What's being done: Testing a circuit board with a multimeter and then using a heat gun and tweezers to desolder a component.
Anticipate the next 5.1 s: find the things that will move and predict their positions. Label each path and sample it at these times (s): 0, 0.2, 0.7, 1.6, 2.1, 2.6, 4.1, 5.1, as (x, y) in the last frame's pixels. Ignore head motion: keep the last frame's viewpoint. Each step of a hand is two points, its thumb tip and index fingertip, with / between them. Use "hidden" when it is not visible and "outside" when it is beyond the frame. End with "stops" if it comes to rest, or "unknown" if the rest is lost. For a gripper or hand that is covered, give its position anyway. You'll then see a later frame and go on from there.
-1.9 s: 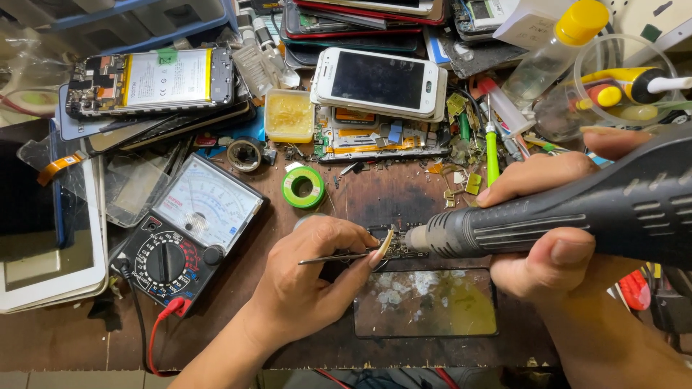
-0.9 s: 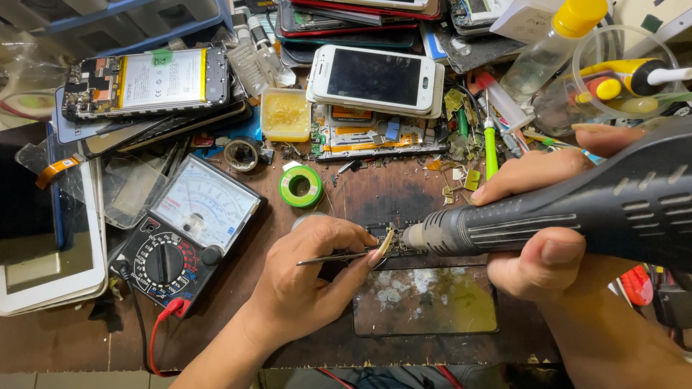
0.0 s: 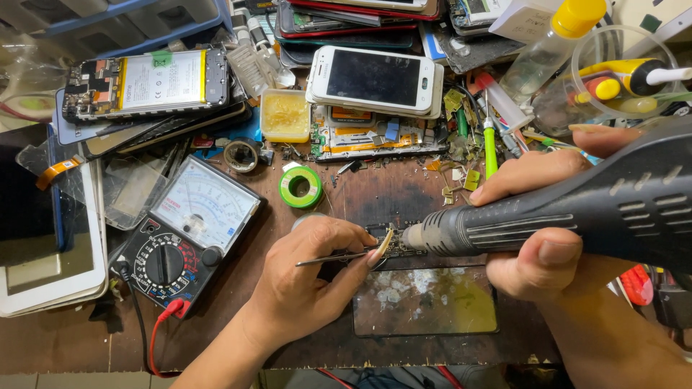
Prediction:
black heat gun: (566, 211) (565, 211) (565, 211) (566, 213) (567, 213) (567, 213) (568, 214) (585, 203)
right hand: (547, 231)/(491, 213) (546, 230)/(492, 215) (548, 222)/(487, 208) (545, 223)/(487, 208) (545, 224)/(488, 211) (547, 224)/(491, 213) (541, 222)/(490, 212) (536, 218)/(491, 213)

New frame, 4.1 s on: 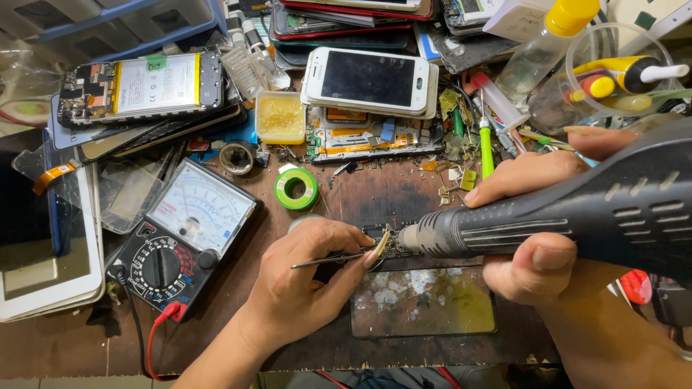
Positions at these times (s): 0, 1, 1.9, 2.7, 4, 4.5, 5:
black heat gun: (562, 214) (579, 203) stops

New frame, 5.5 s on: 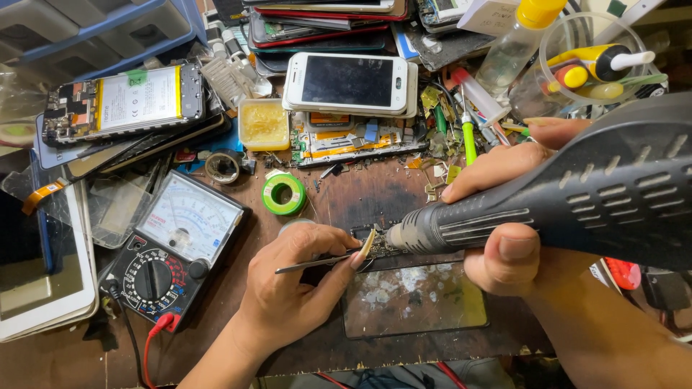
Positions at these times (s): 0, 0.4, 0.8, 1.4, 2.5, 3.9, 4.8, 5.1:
black heat gun: (544, 194) (543, 195) (543, 195) (557, 201) (559, 190) (547, 191) stops

